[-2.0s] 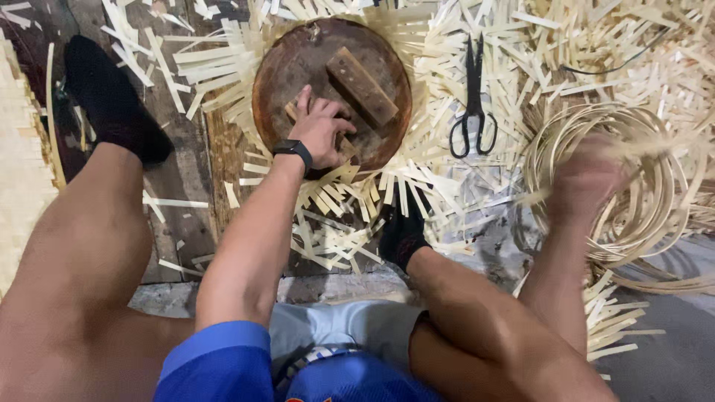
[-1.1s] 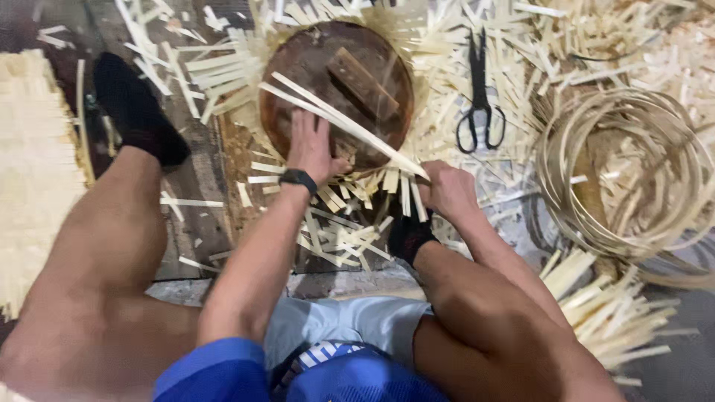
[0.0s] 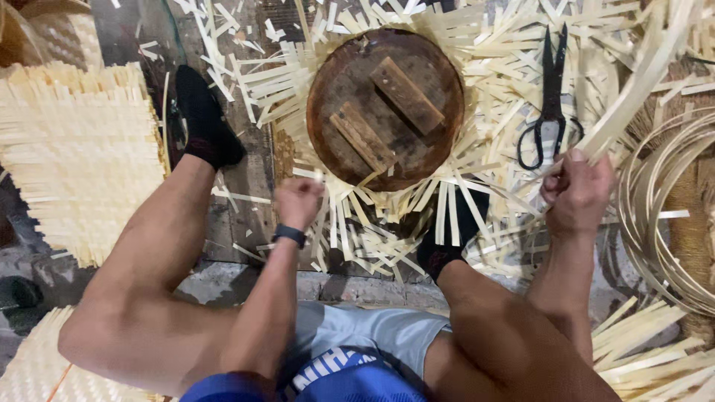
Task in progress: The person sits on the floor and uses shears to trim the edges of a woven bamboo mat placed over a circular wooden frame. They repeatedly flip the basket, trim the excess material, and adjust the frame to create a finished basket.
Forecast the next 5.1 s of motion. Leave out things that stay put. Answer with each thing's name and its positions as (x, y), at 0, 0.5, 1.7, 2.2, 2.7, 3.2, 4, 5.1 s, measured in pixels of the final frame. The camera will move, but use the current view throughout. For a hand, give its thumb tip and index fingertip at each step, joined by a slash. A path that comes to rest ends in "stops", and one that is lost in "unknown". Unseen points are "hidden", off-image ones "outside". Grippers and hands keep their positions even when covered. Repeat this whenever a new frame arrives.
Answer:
round dark wooden mold: (385, 109) (385, 109) (386, 117) (382, 112) (385, 113) (385, 119) (388, 124) (381, 136)
black shears: (551, 108) (551, 108) (551, 108) (540, 133) (480, 132) (473, 112) (488, 111) (468, 114)
round woven bamboo tray: (383, 114) (383, 114) (384, 119) (379, 113) (384, 113) (384, 118) (385, 124) (381, 133)
bunch of bamboo strips: (631, 89) (452, 126) hidden hidden hidden hidden hidden hidden
left hand: (316, 187)/(316, 187) (409, 156)/(409, 143) (427, 110)/(365, 87) (414, 151)/(396, 90) (403, 157)/(411, 105) (389, 159)/(414, 118) (373, 167)/(408, 144) (432, 126)/(357, 104)
right hand: (575, 148)/(567, 162) (445, 198)/(447, 171) (540, 235)/(548, 230) (519, 174)/(547, 161) (479, 157)/(509, 158) (478, 141)/(509, 132) (502, 137)/(523, 136) (481, 125)/(506, 120)

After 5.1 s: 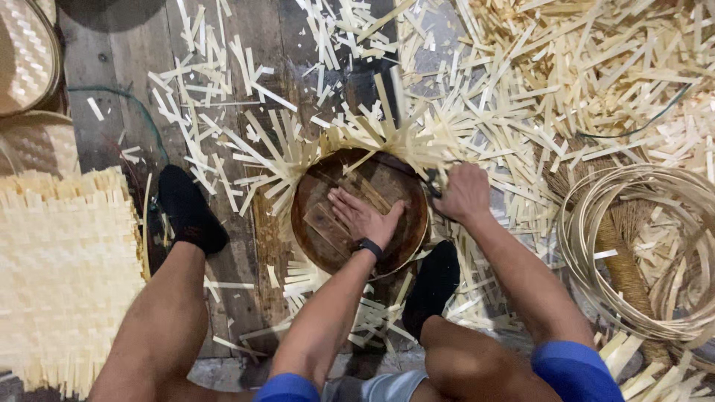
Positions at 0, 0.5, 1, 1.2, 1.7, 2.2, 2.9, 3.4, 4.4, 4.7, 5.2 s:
round dark wooden mold: (359, 212) (358, 210) (354, 212) (353, 213) (349, 209) (350, 212) (334, 222) (344, 215) stops
black shears: (430, 182) (418, 170) (401, 162) (432, 173) (435, 172) (439, 166) (442, 194) (409, 172) (412, 180) (412, 182) (415, 173)
round woven bamboo tray: (359, 210) (358, 209) (354, 211) (353, 212) (349, 209) (350, 212) (334, 222) (344, 215) stops
left hand: (403, 200)/(335, 188) (400, 221)/(345, 180) (391, 243)/(355, 183) (381, 252)/(364, 189) (363, 248)/(373, 199) (349, 239)/(373, 214) (358, 259)/(331, 206) (372, 186)/(321, 193) (390, 222)/(332, 182) (390, 233)/(342, 182) (382, 249)/(351, 186)
right hand: (443, 193)/(463, 187) (434, 187)/(451, 180) (440, 181)/(449, 177) (456, 191)/(472, 190) (460, 181)/(473, 188) (464, 184)/(479, 187) (458, 213)/(472, 197) (439, 191)/(448, 190) (425, 200)/(447, 197) (420, 192)/(445, 181) (433, 194)/(458, 186)

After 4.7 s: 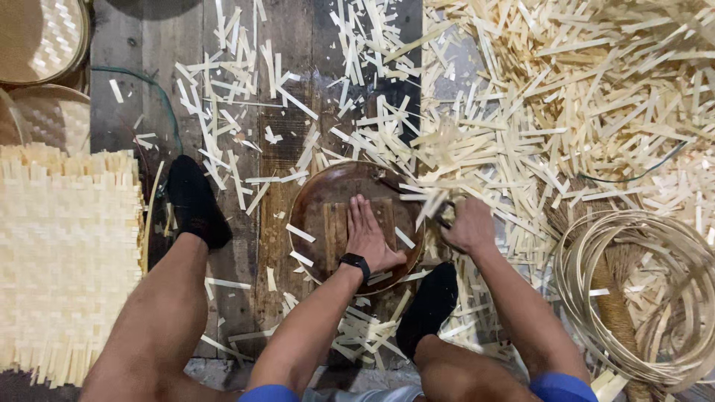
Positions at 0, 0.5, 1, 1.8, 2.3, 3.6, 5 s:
round dark wooden mold: (357, 227) (357, 228) (363, 227) (360, 224) (359, 228) (350, 198) (445, 235)
black shears: (430, 207) (433, 199) (482, 190) (483, 209) stops
round woven bamboo tray: (357, 227) (357, 228) (363, 227) (361, 223) (360, 227) (349, 199) (312, 211)
left hand: (404, 255)/(362, 199) (394, 270)/(370, 204) (396, 217)/(377, 215) (401, 170)/(390, 172) (318, 181)/(310, 182) (324, 264)/(318, 267) (255, 244)/(268, 232)
right hand: (435, 217)/(460, 209) (448, 220)/(472, 215) (484, 217)/(501, 219) (423, 225)/(425, 228) (415, 253)/(421, 251) (407, 237)/(412, 240) (479, 233)/(457, 212)

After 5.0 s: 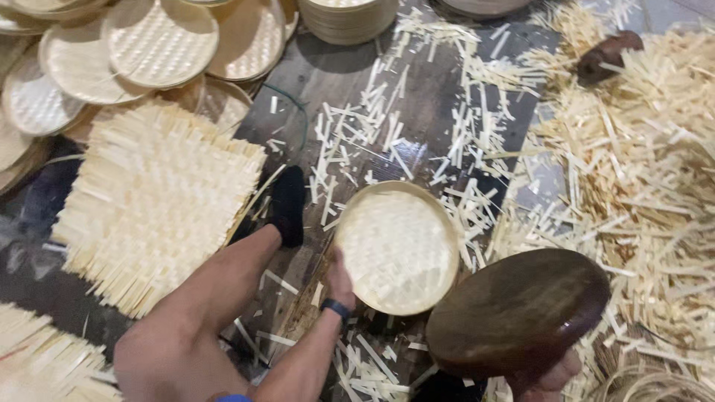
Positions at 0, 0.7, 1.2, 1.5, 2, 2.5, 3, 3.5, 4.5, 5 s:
round dark wooden mold: (518, 313) (514, 328) (431, 279) (425, 276) (436, 274) (436, 274) hidden hidden hidden hidden
round woven bamboo tray: (395, 248) (446, 62) stops
square woven bamboo mat: (156, 203) (156, 203) (156, 203) (156, 203) (164, 200) (101, 185) (441, 271) (434, 258) (448, 248) (452, 250)
left hand: (338, 251)/(348, 249) (438, 249)/(426, 268) (383, 238)/(374, 241) (290, 213)/(277, 204) (227, 254)/(216, 253) (132, 183)/(126, 177) (380, 326)/(380, 321) (387, 291)/(379, 252) (398, 322)/(426, 294) (405, 313)/(428, 298)
right hand: (552, 325)/(534, 300) (546, 355)/(532, 337) (475, 313)/(463, 307) (457, 319)/(448, 313) (456, 339)/(451, 343) (468, 339)/(460, 341) (515, 322)/(513, 323) (479, 306)/(489, 311) (488, 288)/(496, 293) (490, 290)/(508, 293)

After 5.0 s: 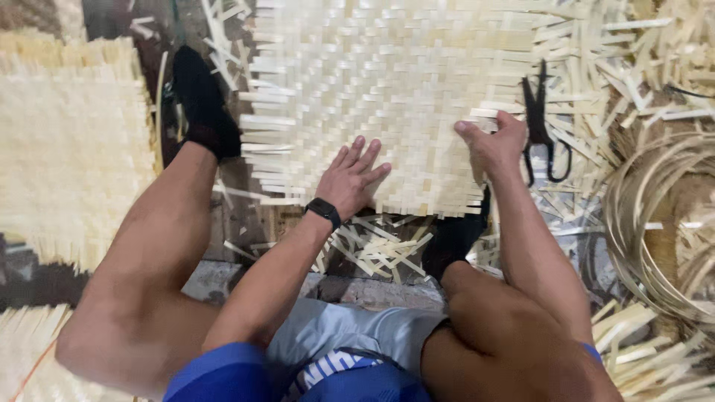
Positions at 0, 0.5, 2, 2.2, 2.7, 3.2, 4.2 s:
square woven bamboo mat: (391, 98) (360, 98) (369, 105) (369, 102) (371, 114) (388, 101) (388, 101)
thin bamboo hoop: hidden hidden (587, 135) (587, 135) (652, 114) (496, 75) (454, 61)
coiled bundle of bamboo hoops: (674, 229) outside outside outside stops
left hand: (368, 192)/(387, 166) (380, 216)/(395, 174) (383, 210)/(394, 173) (382, 212)/(394, 175) (384, 218)/(388, 182) (325, 40)/(358, 61) (340, 151)/(313, 125)
right hand: (455, 124)/(478, 116) outside outside (556, 220)/(586, 191) (626, 185)/(627, 177) (576, 238)/(583, 212) (668, 76)/(614, 69)

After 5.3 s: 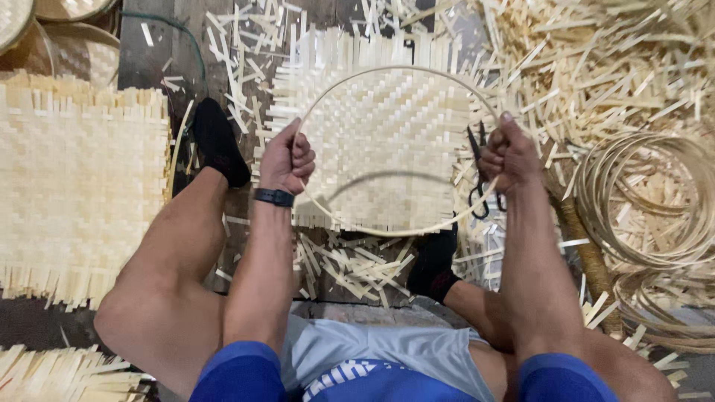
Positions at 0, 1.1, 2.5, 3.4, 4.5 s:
square woven bamboo mat: (378, 136) (378, 136) (378, 136) (362, 122) (368, 148)
thin bamboo hoop: (398, 151) (363, 137) (368, 149) (377, 139) (367, 156)
left hand: (297, 118)/(298, 140) (295, 147)/(289, 137) (301, 158)/(299, 157) (364, 85)/(361, 73) (362, 86)/(350, 104)
right hand: (507, 112)/(499, 139) (431, 143)/(435, 132) (434, 150)/(438, 148) (337, 205)/(342, 169) (409, 98)/(407, 117)

